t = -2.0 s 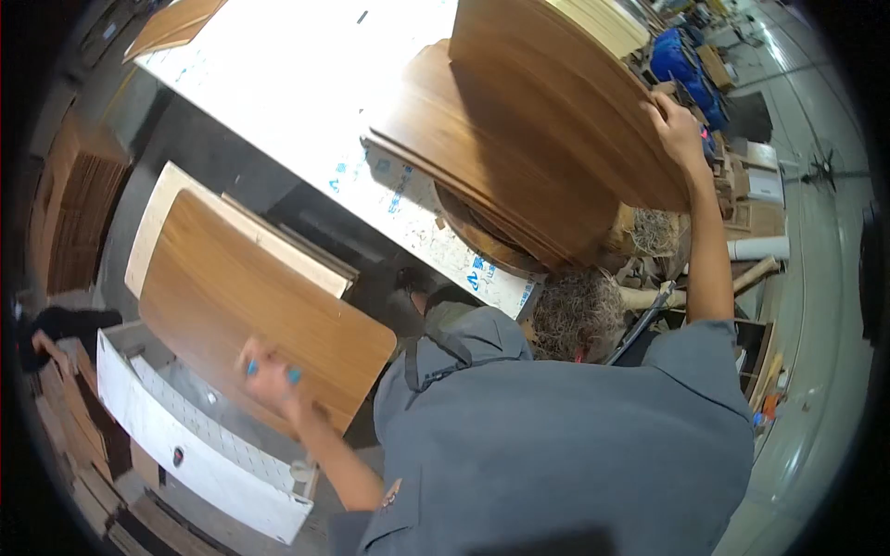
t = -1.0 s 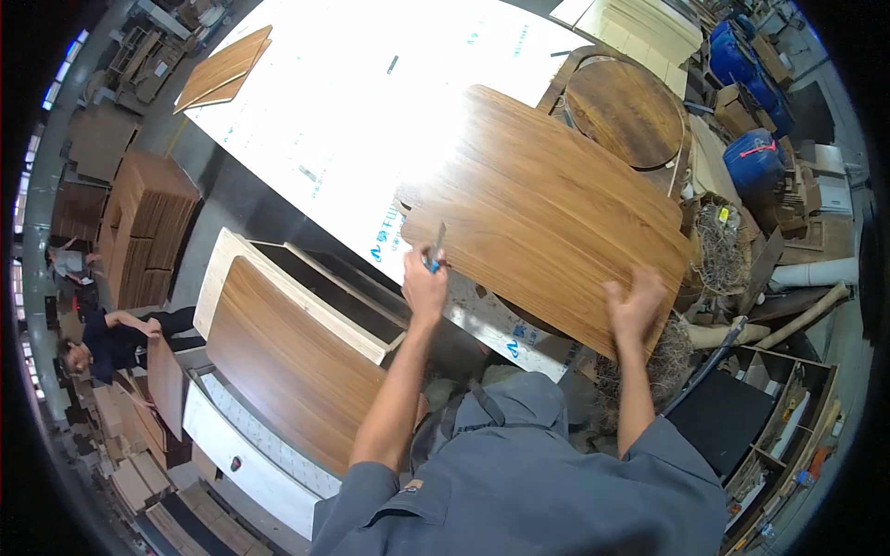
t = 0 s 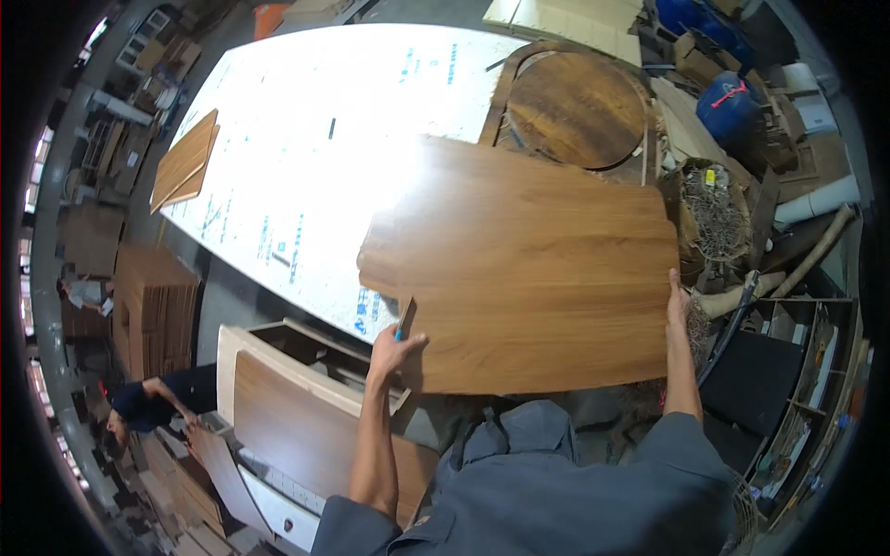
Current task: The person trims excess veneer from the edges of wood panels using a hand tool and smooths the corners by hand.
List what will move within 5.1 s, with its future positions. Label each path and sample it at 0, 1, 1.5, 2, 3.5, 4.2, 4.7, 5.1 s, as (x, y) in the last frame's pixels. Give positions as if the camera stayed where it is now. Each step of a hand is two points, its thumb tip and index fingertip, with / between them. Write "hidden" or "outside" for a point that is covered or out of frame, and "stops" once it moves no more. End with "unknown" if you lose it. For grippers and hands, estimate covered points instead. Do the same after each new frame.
blue-handled utility knife: (403, 322) (375, 306) (358, 296) (383, 258) (414, 509) (398, 522) (399, 527) (400, 531)
rounded brown wood-veneer panel: (542, 299) (550, 462) (545, 261) (528, 243) (493, 271) stops
rounded brown wood-veneer panel: (313, 438) (313, 438) (313, 438) (313, 438) (346, 476) (325, 453) (319, 438) (321, 436)
left hand: (425, 337)/(414, 332) (370, 376)/(362, 358) (385, 299)/(371, 285) (397, 272)/(376, 254) (426, 518)/(408, 514) (392, 511)/(383, 509) (392, 516)/(386, 516) (393, 521)/(391, 520)
right hand: (673, 272)/(669, 288) (729, 370)/(722, 357) (702, 285)/(684, 281) (669, 246)/(680, 248) (344, 452)/(321, 432) (433, 434)/(420, 411) (421, 440)/(395, 410) (410, 440)/(387, 411)

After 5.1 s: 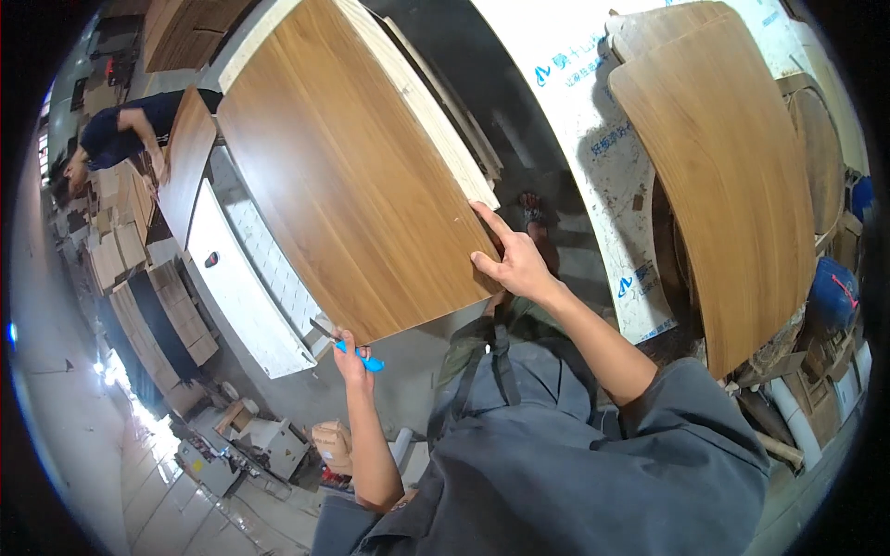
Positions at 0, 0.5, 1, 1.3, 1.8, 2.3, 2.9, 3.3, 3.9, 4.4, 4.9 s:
blue-handled utility knife: (345, 346) (339, 360) (340, 359) (344, 362) (376, 341) (385, 345) (353, 311) (313, 252) (250, 133) (243, 105) (260, 196)
rounded brown wood-veneer panel: (355, 174) (366, 180) (367, 186) (368, 199) (355, 238) (363, 244) (372, 250) (358, 212) (349, 147) (410, 149) (432, 177)
left hand: (345, 330)/(341, 325) (337, 344)/(339, 342) (339, 343)/(340, 339) (345, 342)/(337, 337) (379, 356)/(364, 341) (392, 356)/(376, 338) (361, 322)/(346, 300) (319, 267)/(307, 246) (248, 145)/(246, 130) (238, 118)/(242, 100) (260, 211)/(258, 192)
right hand: (479, 258)/(477, 200) (480, 262)/(472, 202) (484, 261)/(473, 205) (484, 255)/(473, 202) (351, 230)/(336, 181) unknown

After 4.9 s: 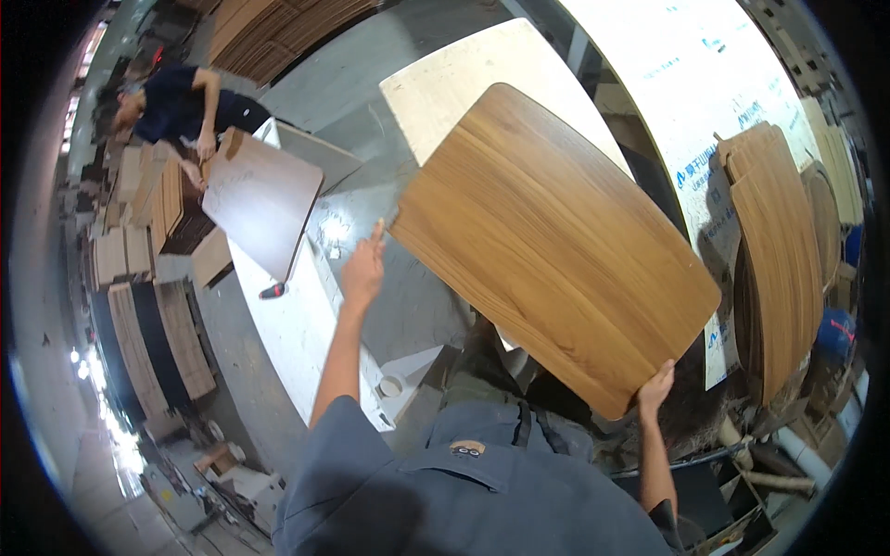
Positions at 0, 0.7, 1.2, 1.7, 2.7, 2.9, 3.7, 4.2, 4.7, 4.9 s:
blue-handled utility knife: (385, 229) (439, 339) (424, 312) (395, 176) (384, 211) (395, 277) (450, 353) (437, 298) (437, 286) (436, 293)
rounded brown wood-veneer panel: (549, 247) (546, 220) (526, 226) (535, 224) (567, 230) (570, 222) (550, 241) (550, 237) (544, 229) (542, 226)
left hand: (383, 246)/(382, 225) (445, 356)/(428, 336) (424, 327)/(418, 303) (388, 193)/(392, 171) (379, 228)/(380, 208) (394, 294)/(392, 271) (450, 371)/(439, 349) (429, 316)/(436, 294) (428, 303)/(433, 277) (429, 313)/(433, 287)
right hand: (671, 360)/(662, 352) (471, 137)/(476, 111) (466, 143)/(465, 130) (467, 146)/(463, 136) (716, 245)/(721, 247) (710, 182)/(715, 178) (484, 244)/(493, 206) (491, 261)/(489, 227) (623, 317)/(634, 313) (632, 313)/(627, 312)

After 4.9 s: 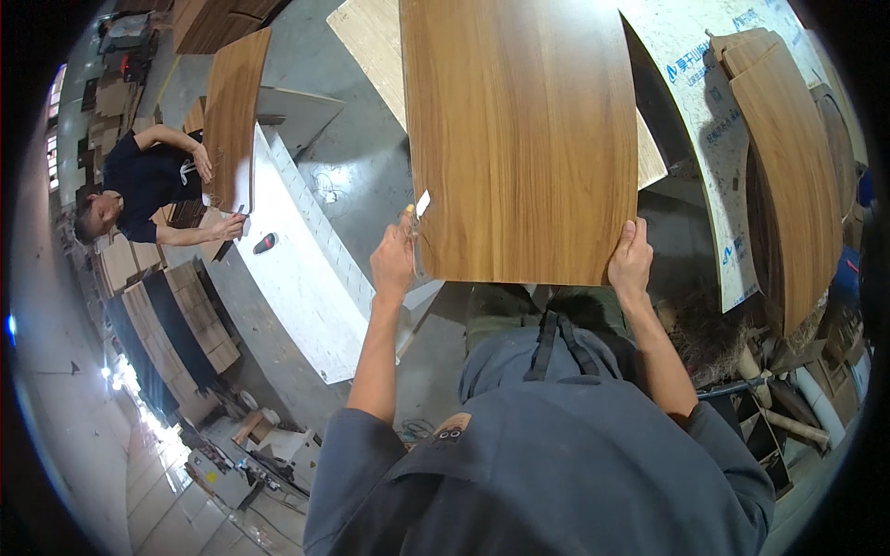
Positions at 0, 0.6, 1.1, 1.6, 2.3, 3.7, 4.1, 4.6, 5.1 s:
blue-handled utility knife: (416, 215) (469, 292) (449, 265) (342, 120) (432, 227) (353, 118) (356, 144) (366, 179) (372, 199)
rounded brown wood-veneer panel: (521, 132) (490, 159) (491, 157) (478, 131) (517, 154) (547, 144) (560, 132) (556, 126) (556, 125)
left hand: (411, 237)/(411, 209) (471, 311)/(459, 291) (453, 282)/(439, 257) (348, 134)/(343, 116) (434, 245)/(423, 221) (347, 124)/(346, 106) (353, 152)/(353, 129) (369, 199)/(361, 178) (368, 220)/(364, 197)
right hand: (632, 220)/(627, 221) (550, 181)/(558, 142) (517, 159)/(516, 119) (523, 169)/(522, 127) (605, 292)/(600, 297) (655, 286)/(642, 279) (695, 257)/(689, 259) (722, 201)/(719, 206) (728, 173)/(726, 181)

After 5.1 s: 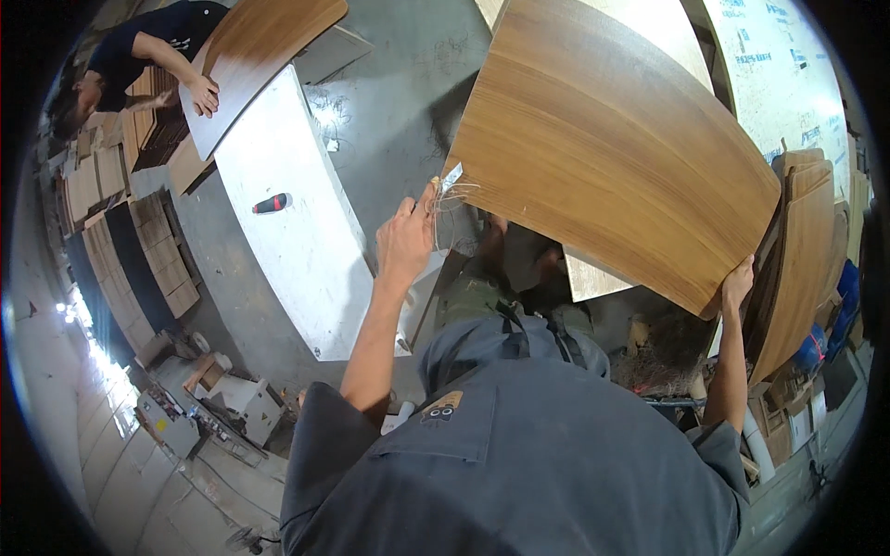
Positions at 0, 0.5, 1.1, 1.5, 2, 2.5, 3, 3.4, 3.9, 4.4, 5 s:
blue-handled utility knife: (439, 189) (455, 108) (446, 164) (436, 162) (427, 60) (441, 107) (424, 97) (426, 91) (425, 67) (378, 102) (380, 92)
rounded brown wood-veneer panel: (612, 146) (611, 161) (604, 173) (598, 172) (596, 165) (599, 168) (598, 161) (587, 160) (587, 162) (593, 160) (582, 156)
left hand: (431, 212)/(429, 183) (445, 123)/(456, 97) (436, 184)/(437, 154) (425, 188)/(424, 157) (417, 77)/(418, 63) (432, 128)/(423, 123) (407, 114)/(409, 100) (411, 101)/(413, 88) (433, 71)/(443, 48) (382, 107)/(377, 98) (420, 82)/(467, 61)
right hand: (749, 254)/(743, 254) (748, 255)/(742, 253) (758, 219)/(753, 216) (762, 174)/(760, 183) (764, 174)/(763, 182) (762, 133)/(776, 138) (563, 106)/(591, 68) (561, 109)/(584, 70) (563, 108)/(587, 68) (560, 103)/(586, 64) (569, 104)/(585, 61)

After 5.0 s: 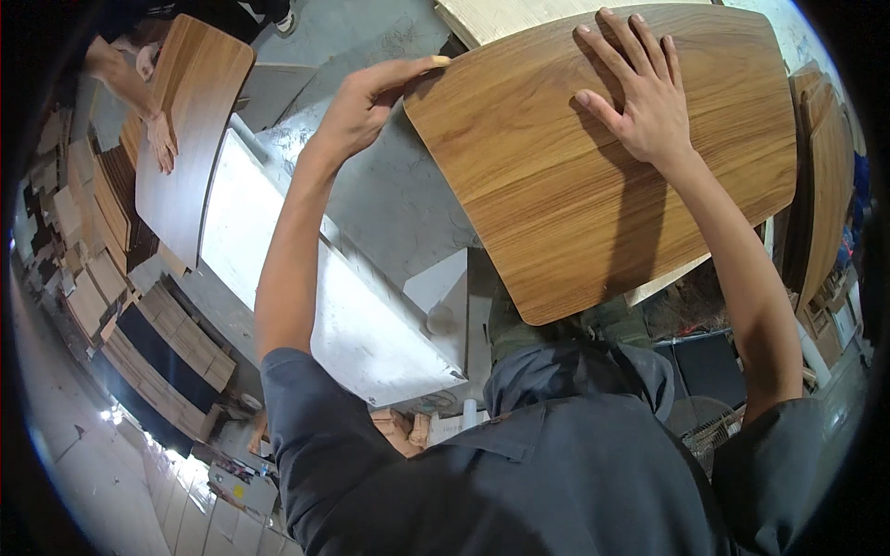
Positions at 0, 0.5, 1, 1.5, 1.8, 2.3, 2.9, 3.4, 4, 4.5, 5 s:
blue-handled utility knife: (342, 134) (338, 125) (378, 221) (486, 330) (486, 344) (544, 316) (392, 215) (526, 306) (617, 372) (648, 358) (509, 336)
rounded brown wood-veneer panel: (612, 153) (600, 163) (613, 171) (624, 179) (619, 182) (646, 173) (609, 198) (616, 221) (660, 269) (633, 225) (642, 205)
left hand: (386, 108)/(435, 65) (398, 112)/(429, 73) (451, 205)/(471, 182) (529, 322)/(545, 307) (497, 311)/(492, 287) (523, 304)/(508, 295) (380, 185)/(366, 170) (414, 224)/(416, 188) (645, 356)/(650, 341) (633, 342)/(630, 342) (495, 319)/(486, 302)

